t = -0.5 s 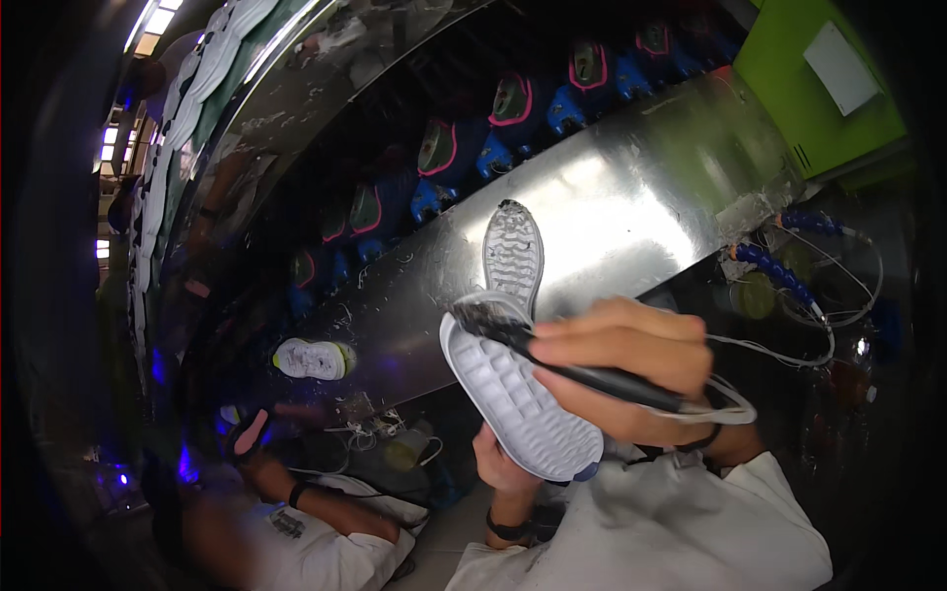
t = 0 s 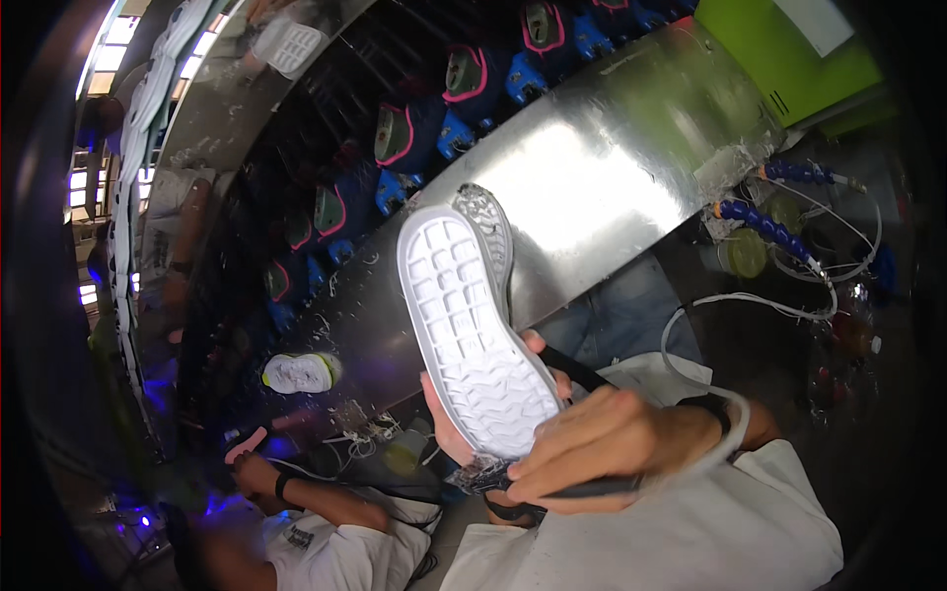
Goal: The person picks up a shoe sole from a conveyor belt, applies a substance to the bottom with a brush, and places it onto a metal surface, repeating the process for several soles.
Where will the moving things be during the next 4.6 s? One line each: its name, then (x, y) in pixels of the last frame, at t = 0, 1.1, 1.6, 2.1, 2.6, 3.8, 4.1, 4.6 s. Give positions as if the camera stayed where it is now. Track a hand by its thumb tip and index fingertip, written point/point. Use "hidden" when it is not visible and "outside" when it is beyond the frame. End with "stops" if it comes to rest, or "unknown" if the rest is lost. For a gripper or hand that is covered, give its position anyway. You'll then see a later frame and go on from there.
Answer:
black glue brush with hose: (555, 483) (695, 433) (549, 519) (660, 232) (703, 320) (542, 345) (500, 453) (525, 512)
white shoe sole: (471, 337) (576, 300) (543, 276) (503, 268) hidden hidden hidden hidden
white shoe sole: hidden hidden hidden hidden outside (515, 383) (457, 350) (561, 363)
left hand: (413, 378)/(484, 308) (432, 355)/(559, 264) (357, 357)/(505, 253) (384, 378)/(456, 241) (206, 24)/(199, 28) (479, 435)/(512, 381) (434, 425)/(472, 380) (463, 397)/(501, 356)
right hand: (547, 500)/(520, 488) (687, 444)/(674, 442) (546, 522)/(524, 509) (592, 289)/(593, 238) (699, 350)/(703, 290) (525, 354)/(514, 321) (499, 463)/(482, 446) (537, 514)/(516, 515)

